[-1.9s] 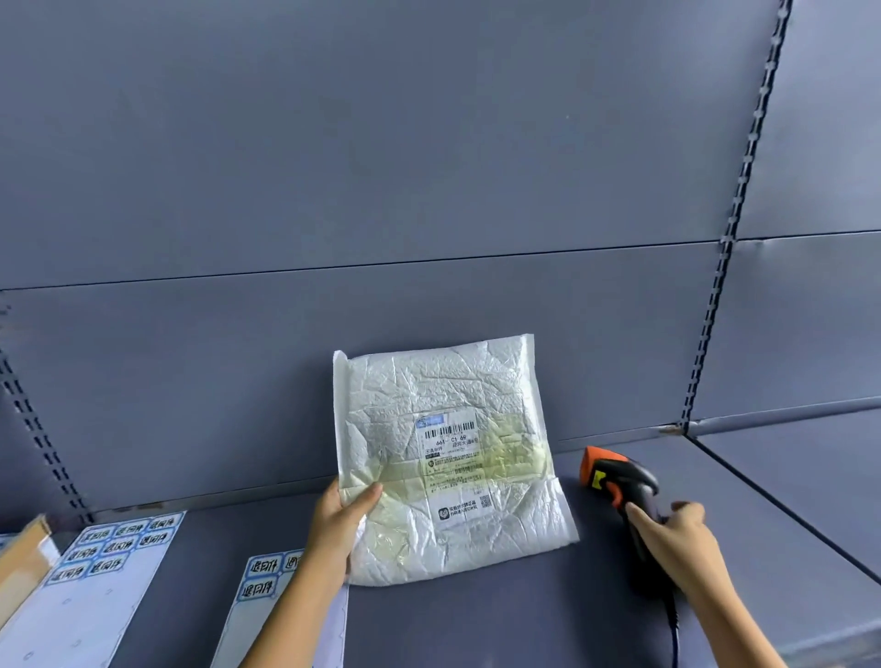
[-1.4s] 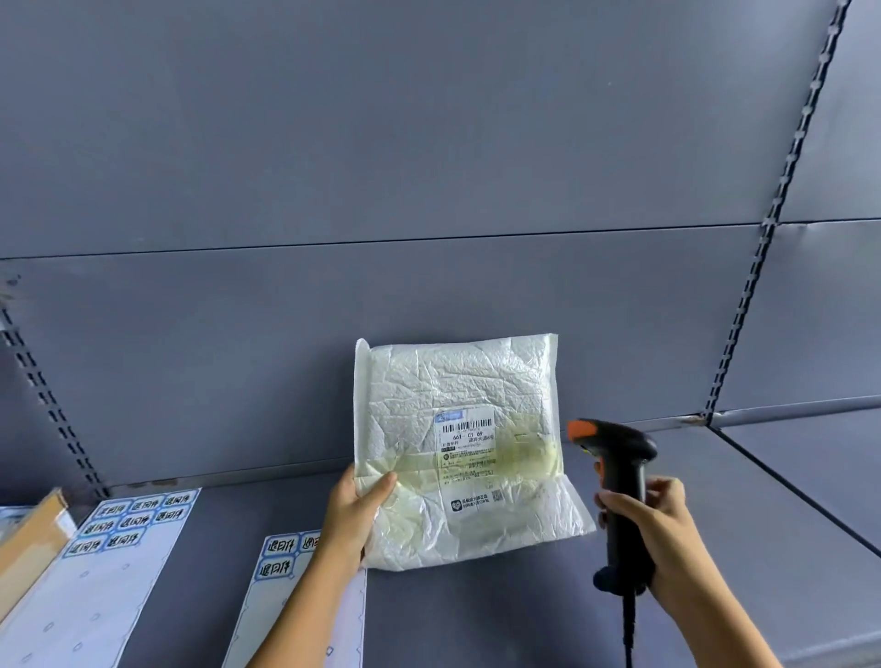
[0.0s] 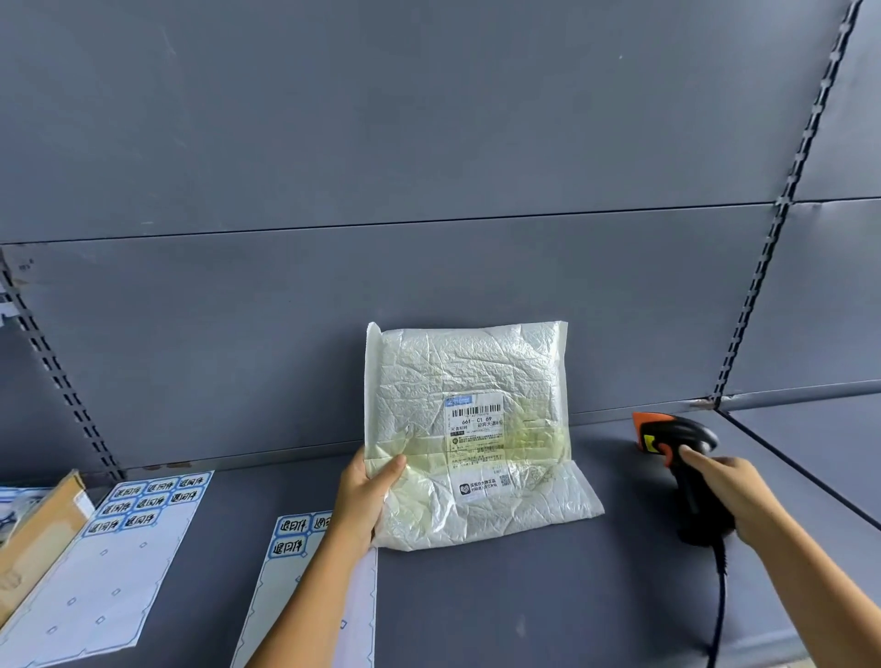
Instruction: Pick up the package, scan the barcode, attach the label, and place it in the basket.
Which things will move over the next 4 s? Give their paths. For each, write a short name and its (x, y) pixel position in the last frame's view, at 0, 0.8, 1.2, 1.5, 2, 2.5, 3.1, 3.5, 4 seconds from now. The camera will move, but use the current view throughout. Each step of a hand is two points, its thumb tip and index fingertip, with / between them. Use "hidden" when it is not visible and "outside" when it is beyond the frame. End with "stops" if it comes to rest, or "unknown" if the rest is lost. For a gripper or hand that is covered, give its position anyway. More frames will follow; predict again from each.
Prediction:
white plastic mailer package: (472, 435) (504, 459) (515, 534) stops
black and orange barcode scanner: (688, 468) (653, 467) stops
left hand: (405, 459)/(401, 445) (425, 454)/(425, 449) (331, 547)/(327, 509) (333, 561)/(319, 514) (317, 550)/(307, 528) (311, 545)/(300, 554) (308, 553)/(300, 563) (302, 555)/(301, 563) (298, 550)/(293, 551)
right hand: (680, 453)/(684, 483) (590, 449)/(603, 435) (605, 512)/(625, 496) (423, 515)/(412, 493) (328, 566)/(322, 556) (325, 554)/(318, 525) (330, 560)/(322, 555) (331, 560)/(317, 559) (326, 562)/(303, 558)

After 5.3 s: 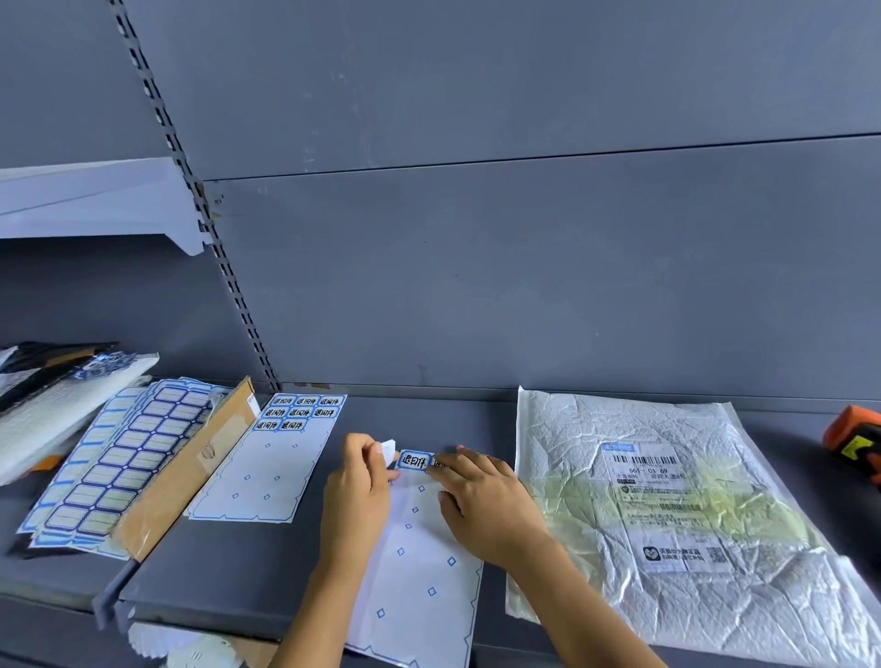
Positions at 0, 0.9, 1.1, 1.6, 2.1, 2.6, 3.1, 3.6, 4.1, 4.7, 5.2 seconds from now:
white plastic mailer package: (652, 512) (652, 512) (652, 512) (652, 512) (652, 512) (652, 512) (652, 512) (652, 512) (652, 512) (617, 528) outside
small blue-bordered sticker label: (387, 453) (452, 451) (511, 411) (742, 456) (746, 460) (745, 461) (740, 460) (738, 461) (740, 460) (728, 470) outside
left hand: (372, 442)/(372, 458) (455, 470)/(443, 475) (457, 475)/(441, 485) (655, 450)/(658, 433) (723, 504)/(725, 484) (734, 502)/(730, 489) (749, 480)/(751, 449) (736, 494)/(730, 489) (732, 495)/(733, 488) (634, 442)/(643, 448) (688, 540)/(709, 556)
right hand: (441, 494)/(424, 479) (469, 447)/(469, 463) (530, 416)/(524, 431) (781, 466)/(776, 477) (762, 462)/(762, 469) (783, 489)/(764, 469) (784, 491)/(776, 472) (784, 481)/(776, 473) (781, 482)/(775, 470) (728, 531)/(692, 488) outside

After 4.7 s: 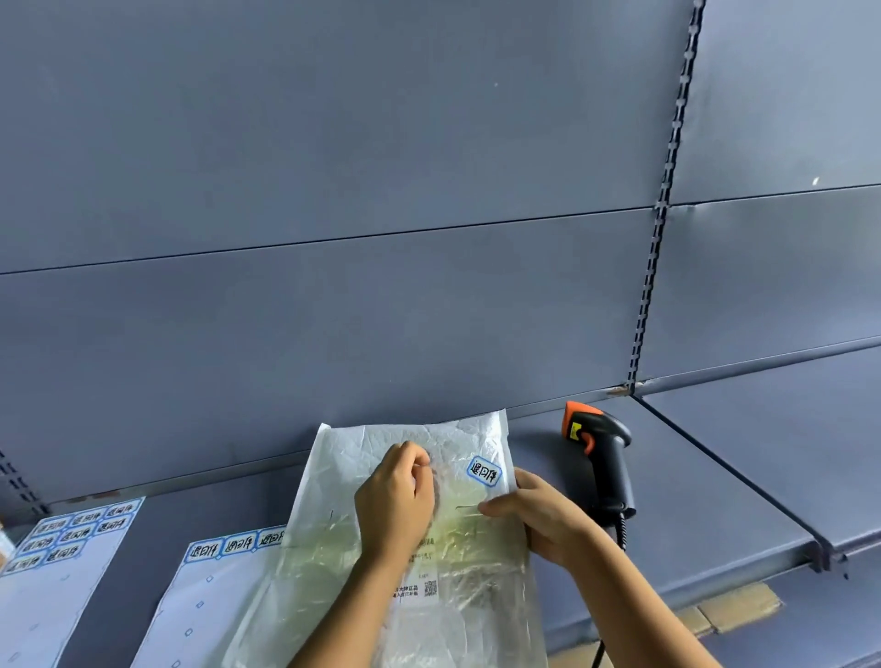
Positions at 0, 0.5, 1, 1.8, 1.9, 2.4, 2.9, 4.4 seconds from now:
white plastic mailer package: (406, 548) (680, 619) outside hidden hidden hidden outside outside
small blue-bordered sticker label: (483, 471) (808, 538) outside hidden hidden hidden outside outside
left hand: (414, 468)/(424, 471) (442, 539)/(456, 547) outside unknown
right hand: (482, 521)/(464, 494) (794, 600)/(771, 545) outside unknown

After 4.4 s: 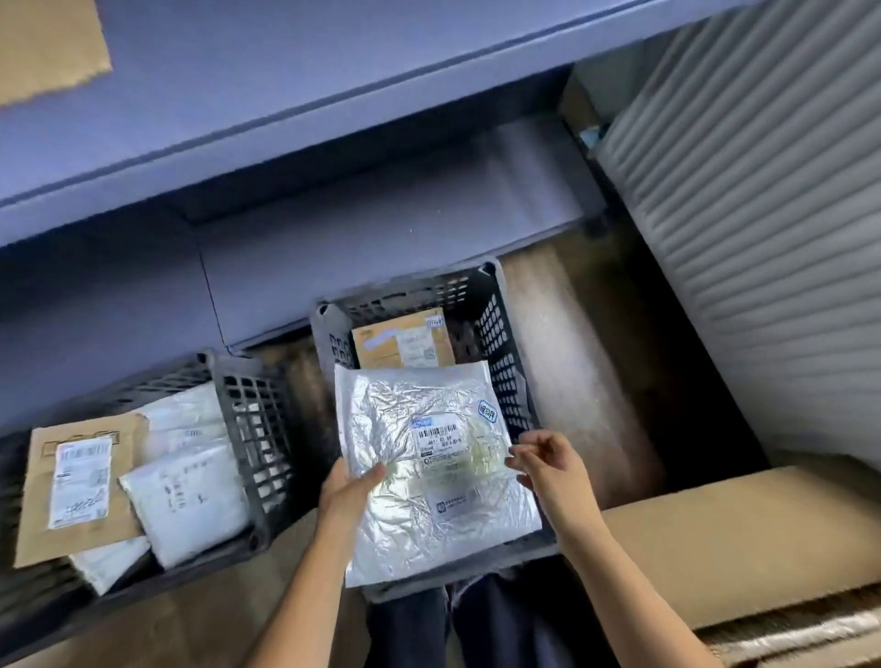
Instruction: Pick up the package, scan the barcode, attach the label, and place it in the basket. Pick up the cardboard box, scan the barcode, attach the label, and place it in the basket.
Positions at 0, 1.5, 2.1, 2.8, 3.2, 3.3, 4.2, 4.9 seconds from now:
brown cardboard box with shipping label: (80, 485) (80, 485) (80, 485) (77, 492) (111, 485) (85, 498) hidden hidden
left hand: (387, 466)/(345, 456) (138, 606)/(144, 561) outside (14, 550)/(4, 558) (60, 543)/(64, 553) (30, 555)/(43, 562) unknown
right hand: (518, 450)/(518, 444) (271, 544)/(246, 563) outside (87, 564)/(68, 566) (130, 567)/(120, 568) (115, 574)/(105, 576) unknown

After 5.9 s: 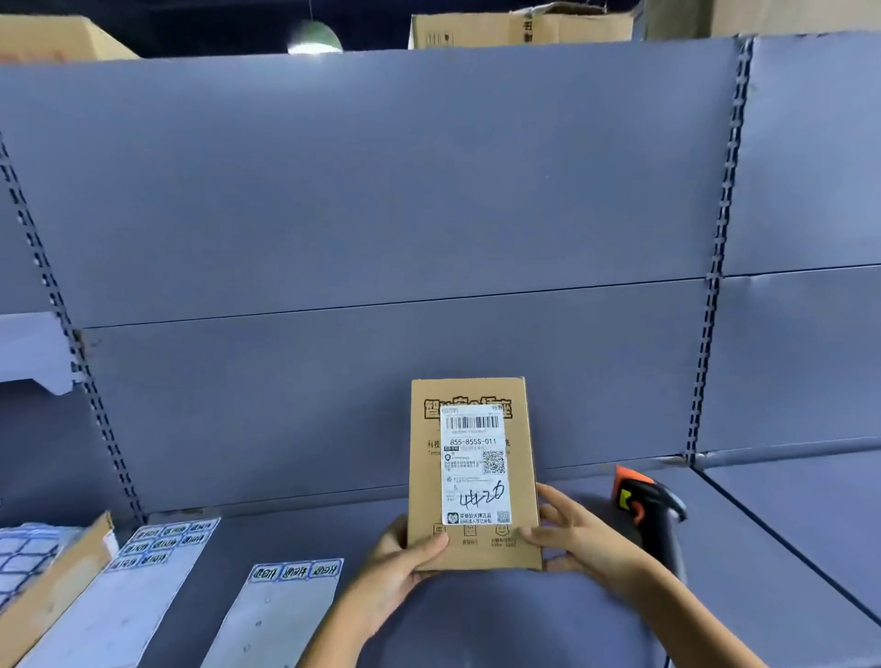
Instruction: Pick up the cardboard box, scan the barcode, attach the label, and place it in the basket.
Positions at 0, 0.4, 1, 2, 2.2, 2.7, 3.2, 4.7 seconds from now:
black and orange barcode scanner: (652, 516) (645, 524) (633, 527) (532, 498) (602, 503) (645, 519) stops
brown cardboard box with shipping label: (472, 472) (465, 464) (460, 467) (459, 466) (460, 466) (459, 465) (464, 470) (474, 541)
left hand: (458, 558)/(444, 523) (447, 524)/(436, 499) (438, 525)/(431, 502) (439, 525)/(434, 500) (437, 526)/(431, 497) (438, 525)/(433, 502) (442, 528)/(431, 505) (320, 595)/(313, 542)
right hand: (517, 533)/(511, 485) (639, 501)/(637, 479) (603, 528)/(606, 520) (514, 508)/(524, 491) (580, 499)/(586, 499) (626, 504)/(675, 522) (498, 509)/(503, 467) (326, 590)/(344, 542)

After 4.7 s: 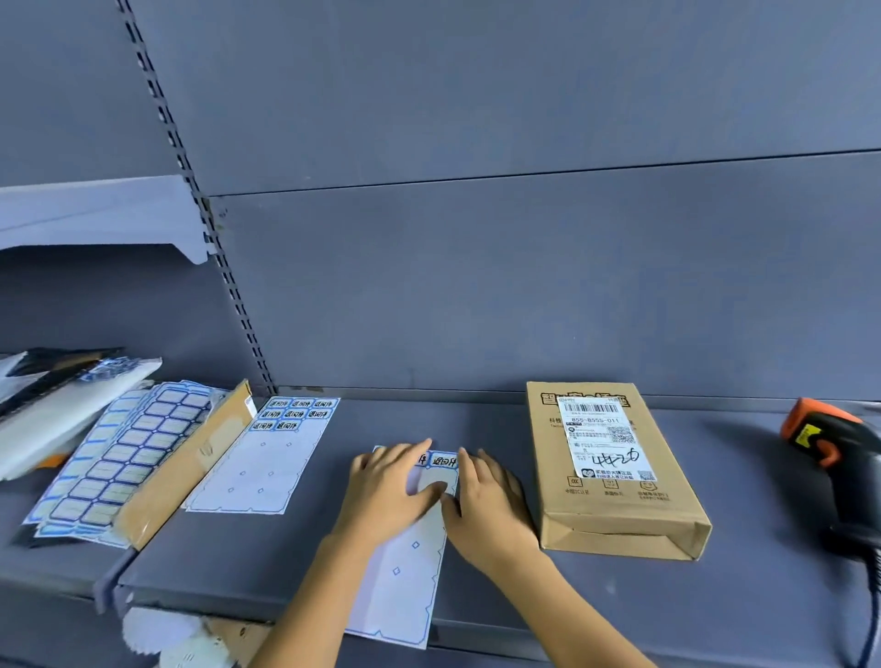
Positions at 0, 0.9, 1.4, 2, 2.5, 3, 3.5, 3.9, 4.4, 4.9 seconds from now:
small blue-bordered sticker label: (443, 460) (452, 462) (453, 465) (453, 462) (426, 446) (451, 453) (467, 428) (682, 413) (674, 455) (683, 455)
left hand: (445, 483)/(431, 432) (444, 459)/(447, 460) (441, 457)/(444, 466) (442, 457)/(443, 467) (411, 441)/(417, 453) (435, 442)/(438, 445) (436, 452)/(435, 441) (520, 435)/(523, 431) (656, 461)/(664, 433) (679, 478)/(677, 439)
right hand: (449, 479)/(464, 437) (461, 475)/(472, 421) (458, 475)/(465, 421) (459, 478)/(462, 427) (462, 479)/(447, 445) (456, 444)/(451, 470) (479, 439)/(477, 454) (709, 421)/(723, 441) (700, 445)/(709, 466) (714, 448)/(697, 462)

